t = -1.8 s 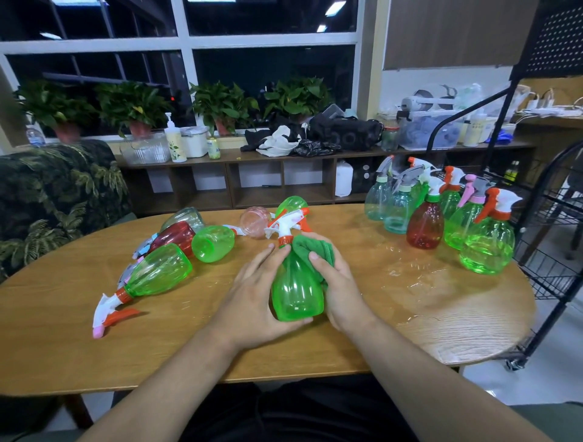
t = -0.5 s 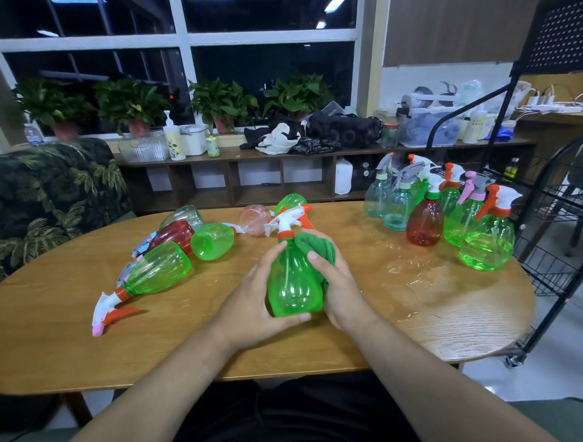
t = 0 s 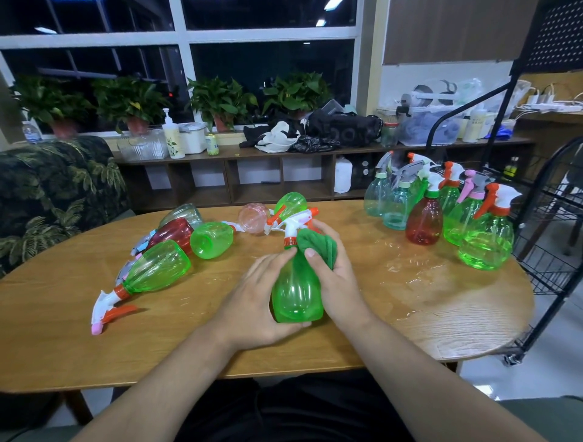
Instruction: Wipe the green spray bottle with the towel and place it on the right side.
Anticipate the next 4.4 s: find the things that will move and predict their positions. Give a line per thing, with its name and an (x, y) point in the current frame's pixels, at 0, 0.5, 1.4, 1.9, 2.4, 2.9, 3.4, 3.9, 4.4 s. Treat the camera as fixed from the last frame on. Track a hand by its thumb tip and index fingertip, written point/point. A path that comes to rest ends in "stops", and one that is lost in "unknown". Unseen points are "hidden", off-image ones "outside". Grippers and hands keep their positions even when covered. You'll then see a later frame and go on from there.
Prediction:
green spray bottle with white and orange trigger: (296, 287) (296, 287) (258, 255) (289, 275) (292, 283) (295, 284) (268, 259) (270, 262) (295, 279)
green towel: (319, 247) (320, 246) (303, 261) (317, 250) (316, 250) (315, 253) (308, 260) (307, 259) (321, 247)
left hand: (311, 321)/(294, 250) (308, 321)/(293, 251) (285, 279)/(244, 228) (305, 313)/(283, 242) (308, 318)/(290, 246) (309, 318)/(289, 245) (294, 284)/(254, 231) (294, 292)/(261, 233) (311, 317)/(289, 243)
right hand: (306, 250)/(311, 225) (307, 251)/(308, 229) (293, 261)/(290, 241) (309, 252)/(303, 237) (305, 252)/(311, 235) (307, 255)/(304, 239) (301, 262)/(297, 245) (299, 258)/(294, 242) (309, 249)/(305, 236)

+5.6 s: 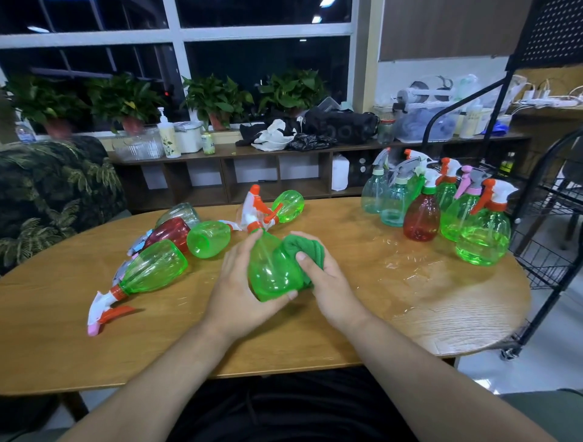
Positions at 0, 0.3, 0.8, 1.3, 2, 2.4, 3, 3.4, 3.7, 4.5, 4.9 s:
green spray bottle with white and orange trigger: (271, 264) (288, 275) (286, 276) (258, 257) (291, 275) (279, 269) (281, 274) (292, 276) (283, 277) (285, 234) (269, 219)
green towel: (302, 254) (315, 248) (305, 249) (295, 262) (315, 247) (304, 253) (305, 253) (316, 248) (306, 256) (321, 255) (313, 254)
left hand: (295, 293)/(262, 233) (305, 316)/(283, 240) (304, 308)/(280, 241) (282, 281)/(246, 230) (304, 310)/(284, 242) (299, 299)/(270, 235) (301, 307)/(278, 242) (306, 314)/(283, 241) (299, 307)/(279, 238) (306, 241)/(278, 215) (289, 228)/(263, 201)
right hand: (298, 254)/(292, 239) (308, 245)/(300, 236) (298, 254)/(293, 235) (289, 262)/(284, 240) (305, 247)/(300, 235) (295, 256)/(291, 234) (297, 256)/(292, 234) (306, 249)/(297, 235) (297, 258)/(291, 241) (322, 242)/(304, 237) (325, 242)/(308, 235)

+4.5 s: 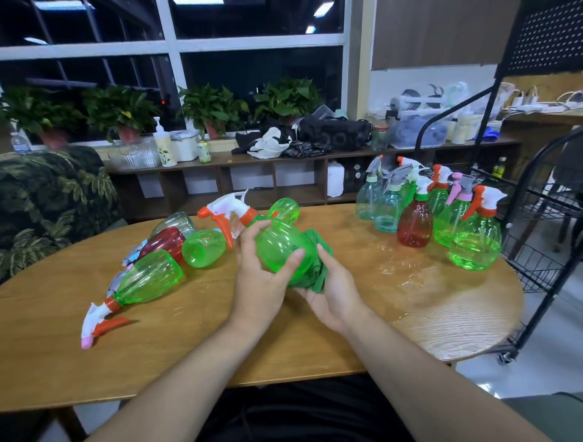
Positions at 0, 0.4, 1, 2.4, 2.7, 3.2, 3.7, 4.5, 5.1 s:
green spray bottle with white and orange trigger: (279, 243) (262, 229) (267, 257) (263, 262) (271, 272) (262, 263) (260, 257) (275, 263) (262, 266)
green towel: (315, 262) (307, 262) (298, 260) (299, 214) (286, 205) (316, 232) (298, 262) (311, 255) (326, 236)
left hand: (299, 250)/(272, 225) (283, 237)/(257, 211) (277, 255)/(251, 227) (261, 262)/(243, 234) (269, 270)/(257, 241) (257, 261)/(248, 241) (263, 253)/(252, 237) (278, 278)/(263, 241) (282, 270)/(251, 224)
right hand: (316, 250)/(298, 245) (319, 250)/(302, 244) (290, 263)/(289, 239) (294, 215)/(290, 198) (282, 213)/(276, 193) (308, 230)/(309, 219) (285, 265)/(288, 243) (297, 259)/(301, 237) (314, 240)/(324, 219)

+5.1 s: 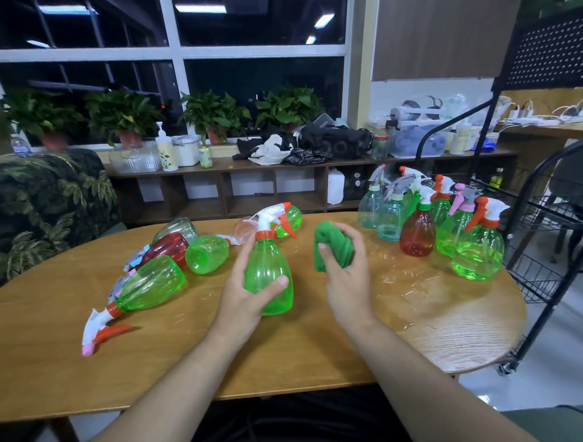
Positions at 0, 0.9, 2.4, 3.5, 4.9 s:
green spray bottle with white and orange trigger: (269, 273) (268, 275) (277, 267) (443, 253) (438, 256)
green towel: (332, 244) (291, 241) (317, 265) (498, 264) (319, 274)
left hand: (289, 279)/(257, 231) (286, 278)/(261, 236) (286, 261)/(269, 236) (459, 264)/(429, 238) (230, 248)/(230, 245)
right hand: (320, 248)/(330, 227) (289, 252)/(283, 227) (300, 265)/(302, 253) (492, 270)/(498, 253) (319, 269)/(314, 260)

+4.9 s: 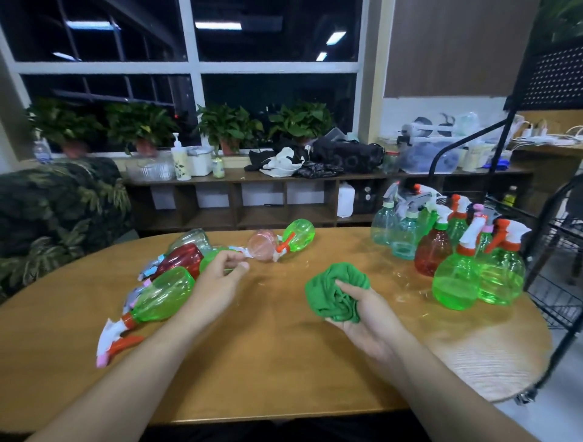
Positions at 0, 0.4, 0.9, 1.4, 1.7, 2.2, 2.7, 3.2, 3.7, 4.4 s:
green towel: (335, 292) (337, 286) (344, 280) (352, 286) (356, 286) (351, 285) (348, 276) (341, 274) (346, 279) (339, 270)
green spray bottle with white and orange trigger: (297, 236) (297, 236) (302, 238) (293, 267) (295, 267) (294, 267) (296, 263) (307, 283) (311, 291) (316, 296)
left hand: (246, 262)/(246, 259) (275, 248)/(269, 237) (290, 234)/(281, 227) (304, 215)/(305, 217) (255, 216)/(255, 209) (305, 287)/(286, 255) (310, 278)/(290, 248) (315, 296)/(297, 256) (329, 335)/(300, 256) (330, 332)/(306, 262)
right hand: (335, 287)/(330, 277) (331, 277)/(331, 269) (330, 298)/(334, 269) (343, 302)/(342, 270) (348, 272)/(348, 266) (351, 278)/(352, 260) (334, 287)/(344, 261) (332, 275)/(337, 256) (342, 293)/(346, 255) (341, 296)/(336, 255)

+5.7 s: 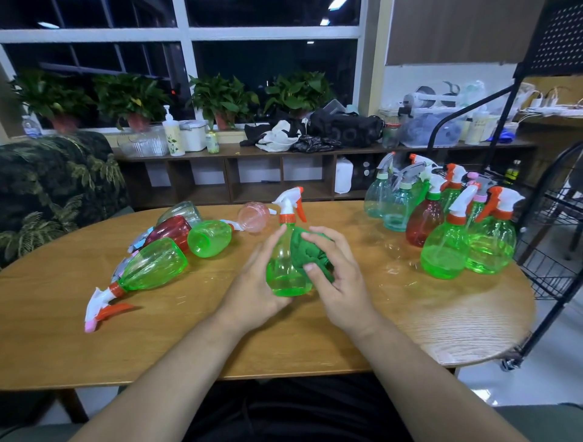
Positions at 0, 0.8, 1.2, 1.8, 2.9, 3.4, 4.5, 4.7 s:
green towel: (312, 253) (325, 245) (297, 258) (326, 242) (309, 255) (328, 241) (321, 247) (315, 259)
green spray bottle with white and orange trigger: (286, 260) (301, 269) (264, 246) (300, 264) (266, 244) (304, 265) (291, 258) (270, 247)
left hand: (302, 289)/(285, 229) (321, 311)/(297, 235) (296, 275)/(258, 222) (315, 309)/(291, 235) (293, 272)/(252, 219) (321, 310)/(297, 233) (312, 291)/(279, 226) (297, 273)/(255, 219)
right hand: (309, 261)/(305, 236) (318, 248)/(320, 227) (298, 275)/(289, 246) (322, 244)/(319, 233) (300, 260)/(308, 241) (325, 241)/(308, 237) (314, 248)/(311, 235) (306, 258)/(312, 236)

